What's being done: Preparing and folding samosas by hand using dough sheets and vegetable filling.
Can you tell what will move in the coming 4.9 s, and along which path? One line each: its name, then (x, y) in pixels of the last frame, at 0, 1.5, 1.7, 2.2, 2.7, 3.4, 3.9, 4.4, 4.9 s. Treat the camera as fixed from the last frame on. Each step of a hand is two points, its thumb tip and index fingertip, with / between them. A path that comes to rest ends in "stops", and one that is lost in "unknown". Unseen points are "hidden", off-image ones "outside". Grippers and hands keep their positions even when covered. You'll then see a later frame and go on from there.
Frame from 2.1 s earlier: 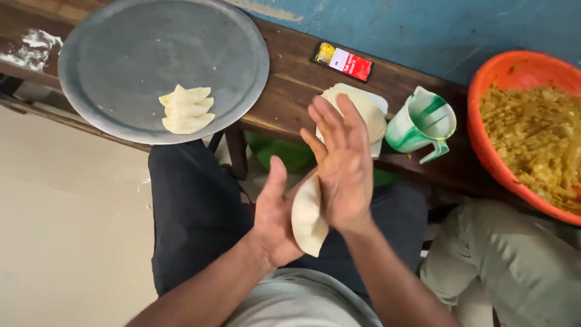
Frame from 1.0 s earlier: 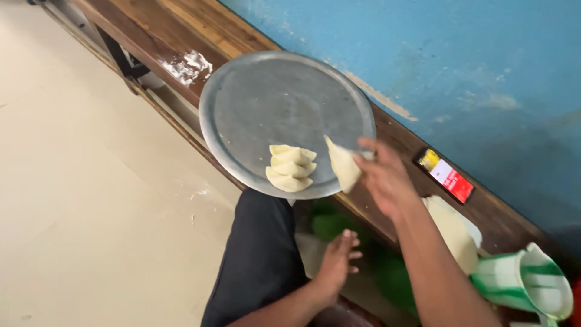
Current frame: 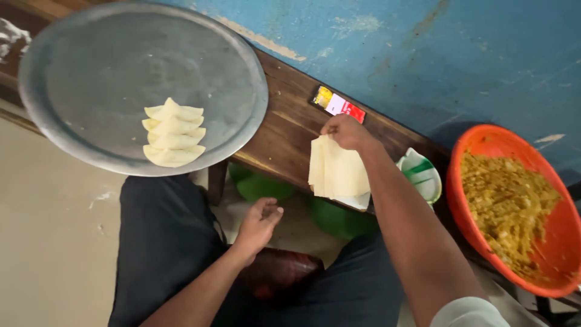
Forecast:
samosa dough wrapper: (348, 168) (332, 258) (344, 261) (350, 274) (365, 266) (389, 269) (362, 259) (337, 263) (349, 268)
left hand: (281, 209)/(276, 201) (276, 197)/(346, 212) (274, 196)/(346, 221) (306, 201)/(359, 228) (335, 202)/(355, 181) (370, 255)/(379, 237) (362, 279)/(359, 240) (341, 283)/(336, 243) (348, 290)/(350, 255)
right hand: (328, 136)/(325, 133) (292, 319)/(316, 249) outside/(308, 261) (389, 257)/(355, 247) (357, 278)/(349, 254) (395, 244)/(388, 243) (453, 261)/(454, 254) (490, 229)/(491, 230) (568, 229)/(552, 233)

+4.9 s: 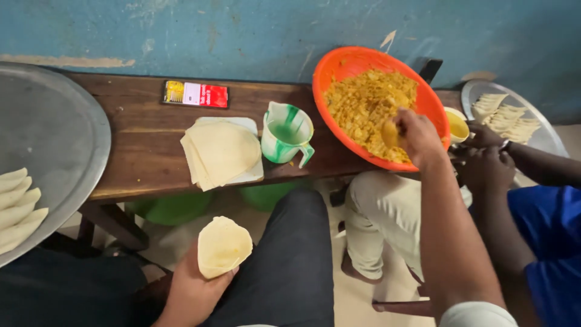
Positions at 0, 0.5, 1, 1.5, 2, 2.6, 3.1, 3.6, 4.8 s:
samosa dough wrapper: (223, 247) (215, 220) (199, 230) (198, 226) (203, 249) (182, 244) (183, 244) (185, 265) (191, 270)
portion of yellow vegetable filling: (391, 133) (249, 184) (196, 235) (189, 238) (203, 257) (186, 252) (182, 256) hidden hidden
left hand: (237, 264)/(224, 234) (234, 248)/(217, 208) (211, 246)/(200, 216) (211, 238)/(202, 218) (219, 262)/(213, 244) (201, 260)/(186, 227) (191, 258)/(181, 224) (212, 285)/(198, 213) (218, 267)/(221, 244)
right hand: (398, 112)/(392, 121) (273, 190)/(260, 173) (214, 269)/(186, 257) (207, 261)/(183, 249) (361, 123)/(362, 115) (245, 155)/(261, 156) outside/(128, 318) (214, 244)/(197, 241) (174, 282)/(172, 242)

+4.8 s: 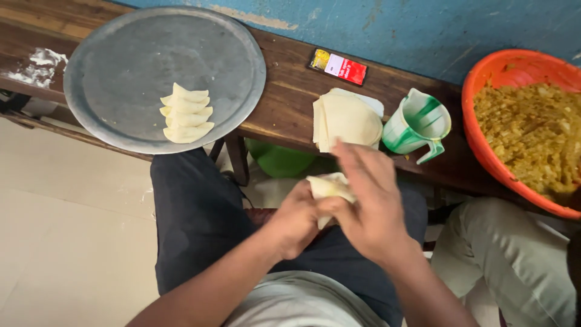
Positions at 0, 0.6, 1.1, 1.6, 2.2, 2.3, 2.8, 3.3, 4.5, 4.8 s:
samosa dough wrapper: (329, 193) (311, 188) (298, 192) (338, 233) (325, 189) (329, 192) (237, 87) (187, 87) (182, 83) (182, 83)
samosa dough wrapper: (351, 120) (351, 120) (351, 120) (351, 120) (351, 120) (351, 120) (351, 120) (351, 120) (330, 121) (317, 177)
left hand: (342, 204)/(350, 187) (311, 198)/(333, 168) (270, 153)/(314, 153) (298, 178)/(356, 172) (295, 162)/(296, 147) (300, 163)/(299, 148) (283, 151)/(298, 157) (285, 150)/(298, 158) (295, 149)/(327, 152) (268, 139)/(326, 139)
right hand: (325, 191)/(336, 158) (350, 184)/(351, 172) (332, 197)/(337, 180) (325, 257)/(375, 165) (324, 199)/(330, 165) (327, 197)/(329, 166) (215, 70)/(212, 52) (237, 37)/(238, 24) (328, 145)/(329, 138) (384, 120)/(404, 123)

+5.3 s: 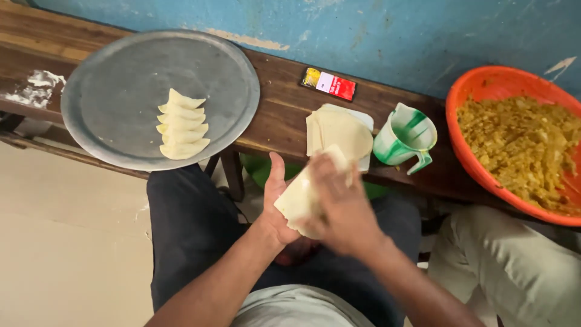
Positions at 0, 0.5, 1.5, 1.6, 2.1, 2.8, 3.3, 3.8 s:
samosa dough wrapper: (309, 193) (319, 185) (357, 188) (346, 189) (340, 194) (350, 223) (355, 228) (348, 219)
left hand: (271, 153)/(333, 158) (263, 150)/(327, 156) (344, 181)/(356, 165) (332, 178)/(346, 167) (345, 228)/(342, 209) (356, 247)/(357, 201) (358, 251)/(360, 205) (353, 241)/(353, 198)
right hand: (293, 238)/(306, 176) (380, 181)/(336, 180) (358, 181)/(357, 175) (360, 182)/(355, 178) (332, 217)/(336, 213) (493, 161)/(502, 164) (559, 143)/(544, 152) (539, 155)/(533, 160)

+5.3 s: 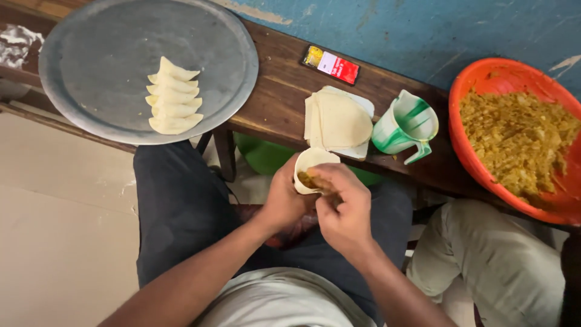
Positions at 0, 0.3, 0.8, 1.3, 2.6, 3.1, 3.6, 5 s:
samosa dough wrapper: (314, 170) (315, 168) (321, 183) (320, 187) (321, 175) (316, 190) (316, 193) (285, 199)
portion of yellow vegetable filling: (307, 179) (310, 177) (317, 192) (318, 193) (315, 185) hidden hidden hidden
left hand: (329, 193)/(323, 162) (324, 188)/(318, 157) (324, 209)/(329, 153) (331, 216)/(335, 176) (336, 204)/(337, 160) (336, 220)/(352, 158) (341, 211)/(347, 197) (261, 154)/(305, 159)
right hand: (324, 196)/(313, 175) (339, 203)/(332, 161) (323, 175)/(332, 163) (386, 131)/(383, 127) (354, 170)/(356, 162) (328, 201)/(331, 179) (317, 199)/(322, 182) (326, 192)/(332, 175)

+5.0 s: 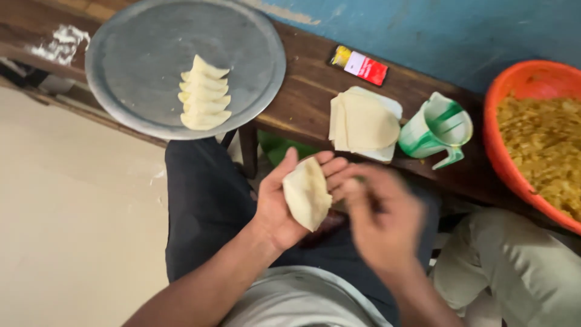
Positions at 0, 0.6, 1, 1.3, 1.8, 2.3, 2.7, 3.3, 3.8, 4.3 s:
samosa dough wrapper: (307, 193) (323, 203) (326, 215) (305, 174) (322, 178) (225, 39) (200, 57) stops
left hand: (286, 146)/(330, 153) (292, 152)/(360, 157) (290, 161)/(360, 167) (267, 140)/(304, 120) (303, 150)/(298, 133) (303, 144)/(312, 151) (303, 142)/(310, 153) (295, 148)/(301, 156) (292, 150)/(298, 157) (292, 151)/(297, 160)
right hand: (350, 186)/(357, 170) (410, 163)/(356, 122) (377, 159)/(362, 102) (340, 190)/(343, 143) (333, 174)/(330, 155) (218, 31)/(223, 11) (236, 18)/(235, 9) (351, 92)/(346, 86) (347, 97)/(347, 93) (347, 93)/(347, 89)

